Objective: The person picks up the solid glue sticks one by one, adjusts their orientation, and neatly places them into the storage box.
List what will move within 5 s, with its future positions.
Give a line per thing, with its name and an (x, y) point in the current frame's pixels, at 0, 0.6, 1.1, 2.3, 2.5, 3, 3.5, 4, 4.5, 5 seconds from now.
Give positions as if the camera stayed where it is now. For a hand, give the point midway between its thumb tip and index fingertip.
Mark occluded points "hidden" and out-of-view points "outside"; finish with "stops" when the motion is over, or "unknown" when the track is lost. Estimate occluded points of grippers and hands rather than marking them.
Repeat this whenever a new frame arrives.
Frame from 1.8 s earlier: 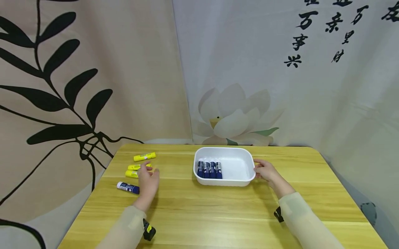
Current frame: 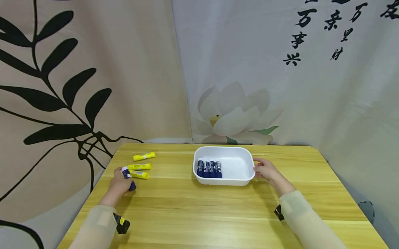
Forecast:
blue glue stick: (128, 178) (165, 165) (190, 156) (224, 166) (224, 168) (225, 172) stops
left hand: (122, 173) (159, 159) (185, 150) (220, 161) (220, 164) (219, 167) (204, 157) (163, 159) (143, 174) (136, 174)

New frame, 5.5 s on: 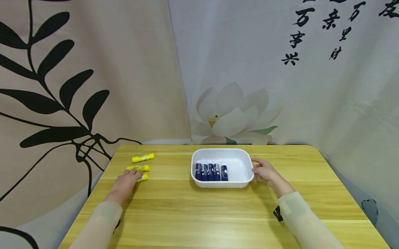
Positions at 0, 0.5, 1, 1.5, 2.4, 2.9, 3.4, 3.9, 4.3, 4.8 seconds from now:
yellow glue stick: (140, 178) (146, 175) (159, 169) (179, 156) (226, 164) (234, 167) (229, 169) (230, 173) stops
left hand: (134, 177) (144, 173) (155, 162) (174, 150) (222, 156) (231, 163) (227, 167) (224, 169) (222, 161) (180, 165)

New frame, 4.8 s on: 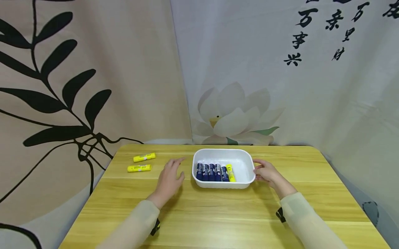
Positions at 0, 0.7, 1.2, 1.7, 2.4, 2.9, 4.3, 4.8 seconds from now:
yellow glue stick: (139, 168) (139, 168) (140, 170) (143, 169) (153, 166) (170, 163) (226, 166) (238, 169)
left hand: (181, 165) (145, 165) (142, 166) (140, 166) (150, 159) (166, 155) (221, 157) (234, 163)

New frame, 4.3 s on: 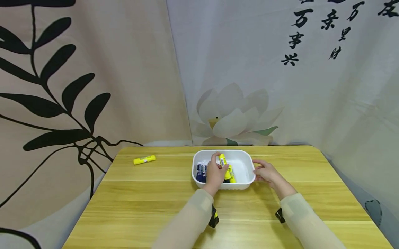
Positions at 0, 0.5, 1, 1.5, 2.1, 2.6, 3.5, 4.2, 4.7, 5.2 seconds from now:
yellow glue stick: (225, 167) (237, 169) (239, 172) (237, 173) stops
left hand: (221, 158) (234, 163) (236, 168) (234, 170) (234, 172) (219, 164) (156, 170) (150, 163) (150, 164) (146, 166)

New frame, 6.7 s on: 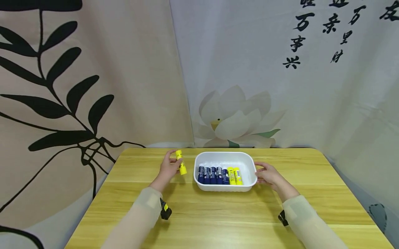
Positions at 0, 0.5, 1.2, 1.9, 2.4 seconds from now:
yellow glue stick: (181, 163) (203, 161) (230, 169) (240, 171) (243, 173)
left hand: (176, 154) (198, 153) (226, 160) (237, 165) (241, 171)

